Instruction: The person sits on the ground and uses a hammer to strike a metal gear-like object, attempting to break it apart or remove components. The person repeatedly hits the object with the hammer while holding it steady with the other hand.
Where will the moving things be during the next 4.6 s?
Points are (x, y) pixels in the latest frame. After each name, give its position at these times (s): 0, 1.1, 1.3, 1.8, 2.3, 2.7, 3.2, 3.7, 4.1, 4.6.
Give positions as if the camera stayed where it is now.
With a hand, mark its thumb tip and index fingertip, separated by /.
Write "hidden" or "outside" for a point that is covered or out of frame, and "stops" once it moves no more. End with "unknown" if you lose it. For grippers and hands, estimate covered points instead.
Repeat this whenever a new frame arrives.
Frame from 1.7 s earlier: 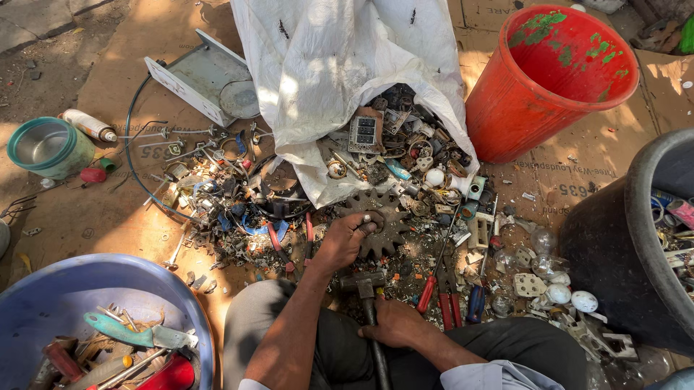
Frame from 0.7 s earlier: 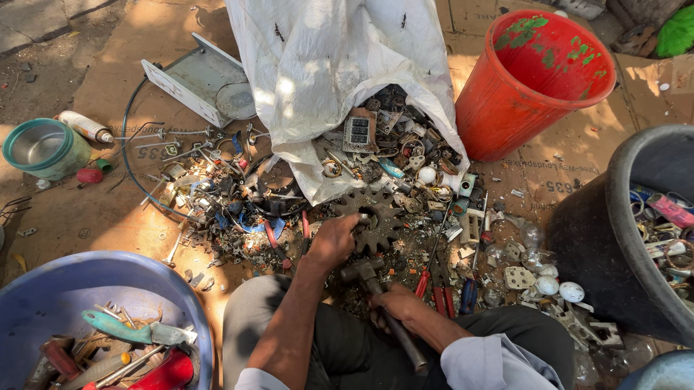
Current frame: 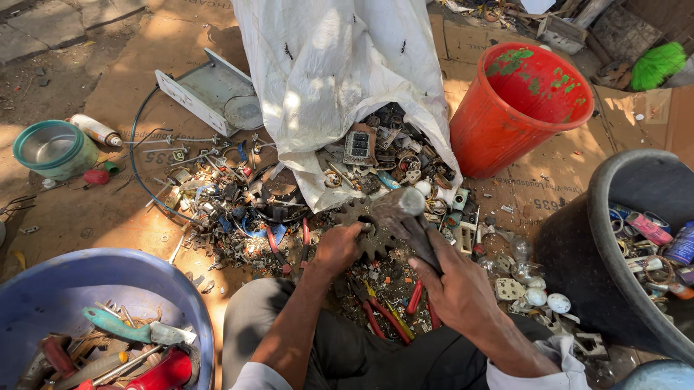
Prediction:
metal hammer: (414, 230) (416, 231) (397, 232) (404, 226) (394, 228) (397, 231) (391, 230) (395, 230) (438, 238) (420, 232)
left hand: (354, 242)/(364, 227) (356, 243)/(363, 229) (352, 244)/(361, 235) (357, 244)/(360, 230) (350, 239)/(356, 232) (356, 235)/(362, 226) (360, 239)/(358, 240) (357, 245)/(358, 236) (359, 244)/(363, 229) (358, 245)/(366, 226)
right hand: (414, 261)/(430, 229) (409, 257)/(423, 229) (402, 264)/(411, 233) (413, 259)/(420, 230) (399, 258)/(410, 228) (403, 260)/(412, 236) (401, 260)/(405, 238) (402, 262)/(410, 236) (423, 258)/(434, 236) (413, 261)/(429, 228)

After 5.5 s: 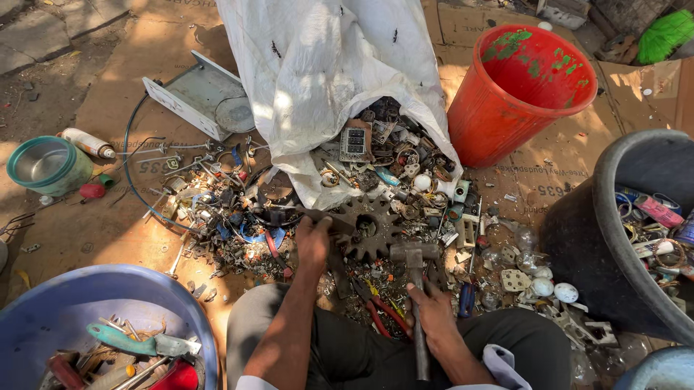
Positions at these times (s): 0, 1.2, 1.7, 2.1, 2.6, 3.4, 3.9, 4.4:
metal hammer: (416, 287) (388, 306) (387, 306) (387, 305) (388, 306) (388, 306) (415, 253) (387, 215)
flat rusty metal piece: (325, 220) (328, 224) (342, 228) (330, 214) (345, 215) (350, 220) (353, 220) (353, 224)
left hand: (327, 218)/(328, 218) (336, 228)/(331, 229) (352, 236)/(343, 226) (328, 211)/(333, 213) (353, 216)/(353, 205) (347, 227)/(351, 214) (341, 237)/(351, 221) (348, 237)/(351, 237)
right hand: (409, 286)/(409, 280) (383, 296)/(380, 300) (382, 296)/(380, 303) (382, 295)/(377, 301) (381, 295)/(379, 301) (382, 297)/(381, 302) (407, 279)/(415, 255) (392, 245)/(398, 215)

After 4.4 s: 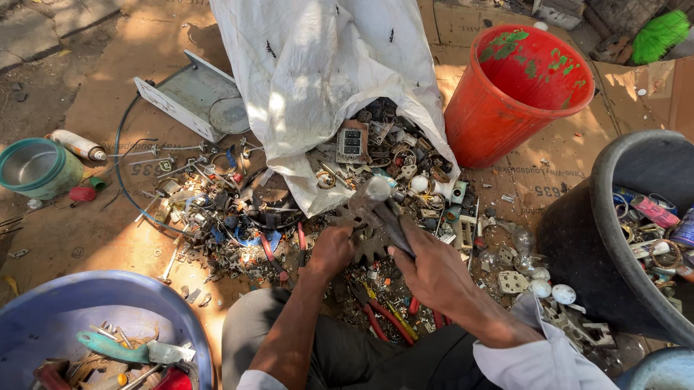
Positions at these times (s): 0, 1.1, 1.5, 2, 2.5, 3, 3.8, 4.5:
metal hammer: (386, 217) (387, 319) (376, 316) stops
flat rusty metal piece: (352, 225) (341, 228) (343, 229) (355, 241) (358, 261) (360, 286) (352, 297) (330, 254)
short rusty metal rod: hidden hidden hidden hidden hidden hidden (376, 299) (653, 356)
left hand: (347, 239)/(350, 238) (343, 248)/(338, 239) (349, 243)/(337, 235) (362, 255)/(361, 255) (367, 276)/(364, 269) (373, 293)/(374, 293) (363, 284)/(364, 283) (340, 259)/(341, 254)
right hand: (392, 249)/(398, 218) (378, 319)/(380, 326) (378, 271)/(377, 266) (368, 252)/(363, 244) (379, 275)/(377, 265) (383, 285)/(380, 280) (385, 291)/(379, 282) (639, 367)/(630, 352)

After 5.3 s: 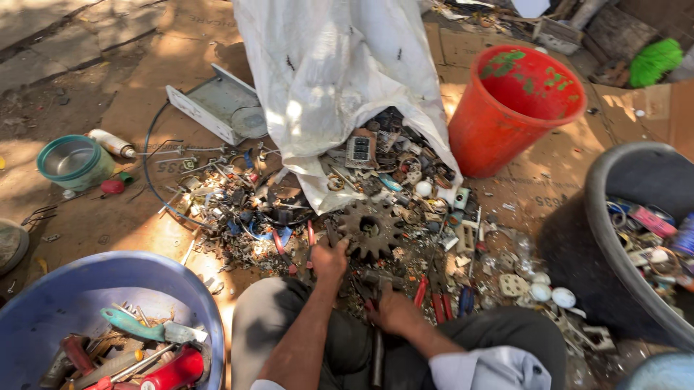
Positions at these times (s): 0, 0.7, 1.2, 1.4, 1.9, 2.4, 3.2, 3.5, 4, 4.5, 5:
metal hammer: (380, 309) (402, 293) (380, 248) (375, 252) (379, 251) (383, 251) (384, 245) stops
left hand: (346, 241)/(339, 240) (346, 244)/(341, 246) (348, 246)/(341, 246) (348, 245)/(340, 241) (345, 243)/(340, 241) (343, 251)/(336, 254) (345, 245)/(343, 248) (344, 242)/(339, 241) (346, 247)/(338, 253) (344, 239)/(340, 246) (337, 240)/(336, 246)
right hand: (367, 311)/(389, 284) (389, 297)/(400, 280) (379, 267)/(389, 246) (375, 268)/(385, 245) (377, 268)/(387, 247) (381, 269)/(394, 249) (380, 261)/(392, 241) (376, 262)/(386, 244) (375, 264)/(385, 245) (373, 264)/(385, 244) (371, 259)/(384, 235)

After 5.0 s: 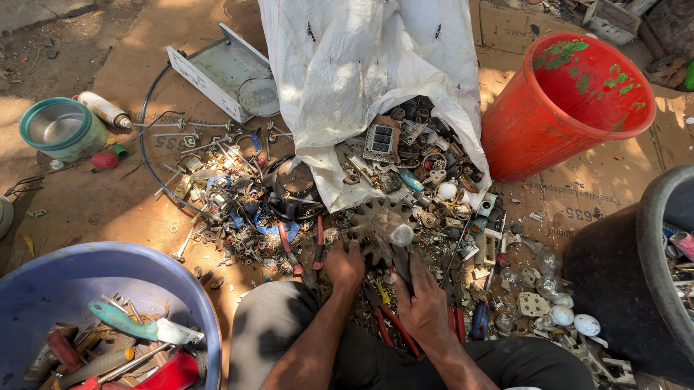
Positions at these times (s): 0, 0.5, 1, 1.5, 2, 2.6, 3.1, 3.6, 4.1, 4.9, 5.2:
metal hammer: (399, 253) (418, 253) (410, 247) (398, 252) (410, 261) (401, 262) (407, 263) (408, 262) (407, 263) (408, 254) (398, 250)
flat rusty metal piece: (345, 241) (340, 239) (334, 238) (332, 239) (345, 241) (346, 237) (366, 241) (345, 239) (366, 235) (355, 239) (354, 240)
left hand: (353, 242)/(352, 247) (346, 242)/(343, 242) (345, 241)/(348, 242) (345, 240)/(350, 244) (354, 244)/(351, 241) (352, 240)/(347, 232) (363, 255)/(367, 239) (344, 242)/(329, 227) (360, 247)/(367, 231) (353, 238)/(357, 233) (356, 243)/(355, 240)
right hand: (395, 278)/(411, 251) (409, 279)/(426, 252) (405, 275)/(408, 250) (400, 275)/(408, 253) (405, 275)/(408, 260) (398, 275)/(399, 266) (402, 274)/(399, 270) (402, 272)/(401, 265) (403, 274)/(401, 269) (400, 274)/(420, 248) (392, 273)/(409, 249)

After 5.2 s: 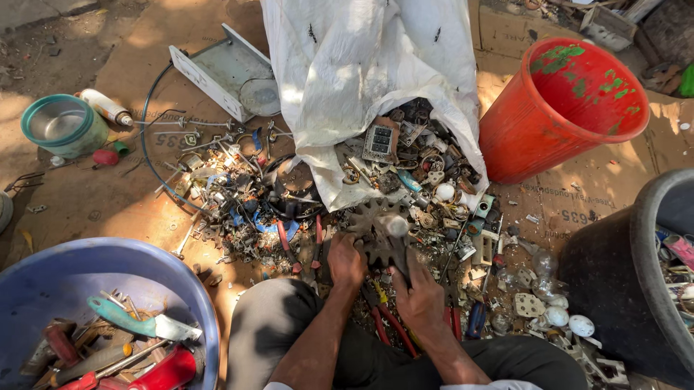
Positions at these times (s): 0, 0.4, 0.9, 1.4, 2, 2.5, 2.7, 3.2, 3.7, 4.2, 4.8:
metal hammer: (398, 249) (402, 247) (414, 252) (393, 247) (397, 246) (396, 251) (412, 255) (402, 248) (404, 250) (396, 247) (387, 254)
flat rusty metal piece: (355, 238) (354, 234) (364, 226) (351, 233) (334, 230) (333, 233) (336, 236) (360, 234) (360, 239) (359, 239) (351, 239)
left hand: (356, 242)/(355, 239) (357, 245)/(357, 236) (370, 231)/(368, 224) (351, 235)/(352, 221) (340, 233)/(339, 226) (341, 236)/(342, 230) (347, 237)/(346, 235) (358, 250)/(354, 235) (360, 242)/(362, 234) (359, 238)/(358, 234) (356, 240)/(355, 241)
right hand: (392, 272)/(409, 248) (399, 270)/(416, 247) (406, 271)/(418, 250) (394, 273)/(402, 249) (394, 269)/(406, 243) (390, 269)/(404, 248) (403, 278)/(418, 254) (396, 271)/(407, 251) (398, 272)/(412, 252) (394, 274)/(407, 253) (388, 280)/(402, 255)

